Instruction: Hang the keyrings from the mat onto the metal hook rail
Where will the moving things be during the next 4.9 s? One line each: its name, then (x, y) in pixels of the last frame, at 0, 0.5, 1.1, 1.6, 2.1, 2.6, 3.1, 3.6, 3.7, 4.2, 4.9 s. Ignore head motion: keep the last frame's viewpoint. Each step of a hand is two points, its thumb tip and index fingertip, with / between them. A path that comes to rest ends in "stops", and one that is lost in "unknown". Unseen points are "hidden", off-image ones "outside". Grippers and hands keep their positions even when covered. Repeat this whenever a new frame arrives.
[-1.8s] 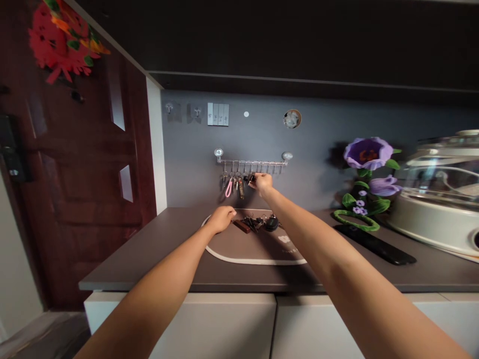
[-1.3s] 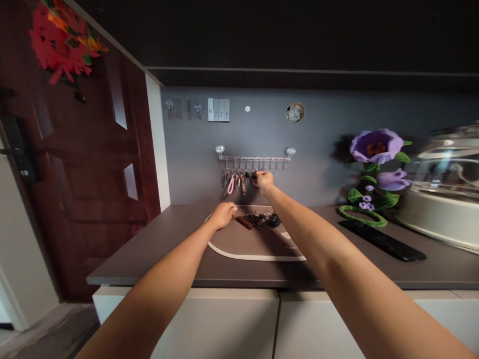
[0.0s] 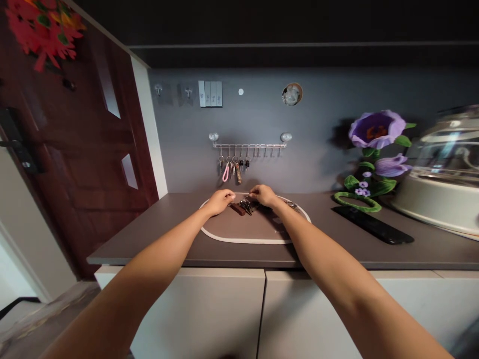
small silver keys on ring: hidden hidden (245, 200) (244, 193) (249, 185) (255, 166) stops
right hand: (250, 196)/(249, 196) (250, 198)/(249, 200) (248, 191)/(248, 194) (245, 185)/(246, 187) (248, 178)/(250, 179) (261, 158)/(260, 158) (261, 154)/(257, 153) (260, 156)/(255, 155) (260, 156)/(255, 155) (259, 157)/(258, 156) (258, 163)/(259, 161)

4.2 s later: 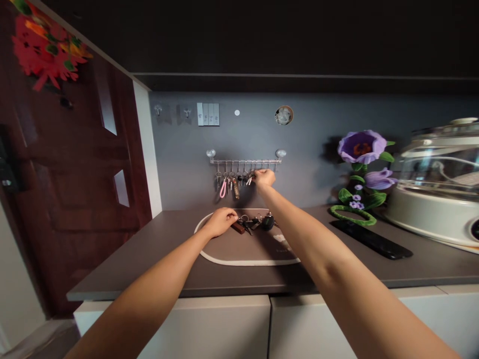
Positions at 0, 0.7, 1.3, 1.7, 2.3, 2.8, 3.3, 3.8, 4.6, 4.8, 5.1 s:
keyring with brown leather strap: (242, 225) (242, 225) (242, 225) (242, 226) (237, 221) (236, 218) (238, 216) (240, 212) (256, 194) (258, 187) (256, 184)
left hand: (237, 217)/(238, 219) (235, 216)/(236, 218) (237, 216)/(238, 218) (237, 218)/(238, 222) (232, 206)/(233, 210) (234, 201)/(232, 203) (236, 202)/(235, 203) (235, 205)/(237, 206) (238, 213)/(240, 216) stops
right hand: (255, 172)/(254, 171) (255, 179)/(255, 176) (248, 206)/(247, 205) (247, 213)/(243, 212) (243, 212)/(240, 211) (239, 209)/(237, 206) (240, 206)/(241, 206) (245, 200)/(247, 202) (259, 180)/(260, 183) (260, 172)/(261, 175) (260, 171)/(261, 173)

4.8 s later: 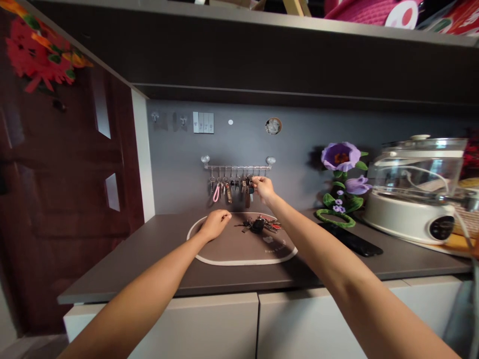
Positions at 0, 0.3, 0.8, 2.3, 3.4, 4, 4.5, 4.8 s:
keys with small black fob: (246, 224) (246, 224) (246, 224) (246, 224) (239, 218) (239, 208) stops
left hand: (230, 216)/(232, 220) (229, 215)/(231, 219) (229, 216)/(230, 221) (246, 222)/(246, 221) (236, 209)/(237, 215) (235, 199)/(235, 204) stops
right hand: (251, 177)/(252, 180) (251, 177)/(252, 178) (251, 181)/(251, 182) (253, 210)/(250, 209) (251, 214)/(247, 213) (245, 212)/(243, 211) (245, 210)/(244, 211) (249, 206)/(247, 207)

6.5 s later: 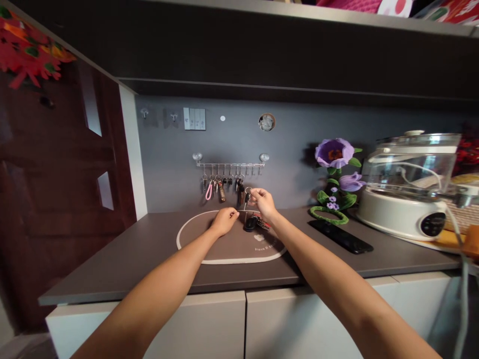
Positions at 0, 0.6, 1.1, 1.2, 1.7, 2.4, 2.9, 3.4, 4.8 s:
keys with small black fob: (248, 197) (248, 181) (248, 183) (249, 183) (249, 186) (246, 189) stops
key bunch with black strap and red tag: (253, 223) (253, 223) (253, 223) (253, 223) (253, 223) (253, 223) (259, 224) (255, 223) (242, 208)
left hand: (239, 213)/(239, 218) (239, 212)/(240, 216) (239, 213)/(240, 217) (239, 213)/(240, 217) (240, 213)/(240, 218) (242, 214)/(242, 217) (251, 223)/(249, 219) (255, 230)/(252, 226) (229, 196)/(231, 202)
right hand: (251, 190)/(252, 192) (252, 173)/(252, 173) (252, 175)/(252, 175) (252, 176)/(252, 176) (250, 177)/(251, 178) (256, 181)/(256, 179) (260, 206)/(258, 204) (259, 210)/(255, 208) (251, 209)/(250, 207)

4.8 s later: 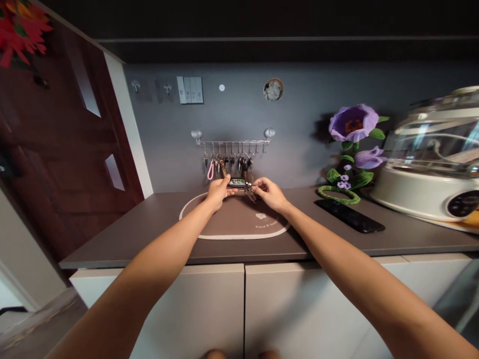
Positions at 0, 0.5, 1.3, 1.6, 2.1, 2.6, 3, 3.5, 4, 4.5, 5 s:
key bunch with black strap and red tag: (244, 186) (242, 185) (244, 187) (247, 191) (254, 197) (257, 187) (261, 168) stops
left hand: (231, 174)/(233, 181) (227, 172)/(230, 176) (227, 177)/(229, 180) (230, 183)/(233, 187) (241, 189)/(239, 197) (238, 187)/(241, 191) stops
right hand: (254, 188)/(254, 186) (254, 185)/(251, 184) (253, 183)/(252, 186) (255, 181)/(255, 183) (255, 181)/(255, 183) (256, 171)/(255, 173) (262, 152)/(261, 155) (263, 147)/(261, 148) (263, 148)/(261, 149) (263, 151)/(261, 152) (266, 157)/(262, 154)

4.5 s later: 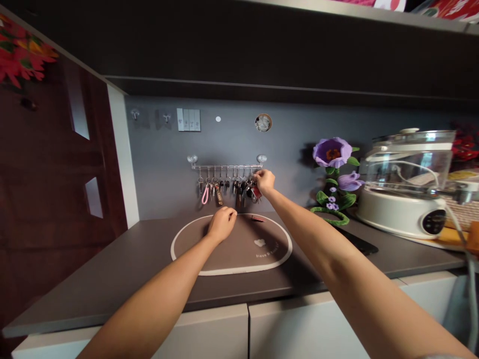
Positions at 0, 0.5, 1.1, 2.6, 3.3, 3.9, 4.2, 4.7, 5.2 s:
small slim red key: (257, 219) (257, 219) (257, 219) (248, 217) (253, 213) (261, 194) (265, 186) (263, 182) (264, 187)
right hand: (255, 175)/(254, 176) (258, 181)/(255, 177) (259, 209)/(255, 206) (248, 216)/(247, 216) (252, 205)/(253, 204) (262, 185)/(260, 187) (265, 176)/(264, 176) (262, 173)/(262, 173) (262, 180)/(260, 179)

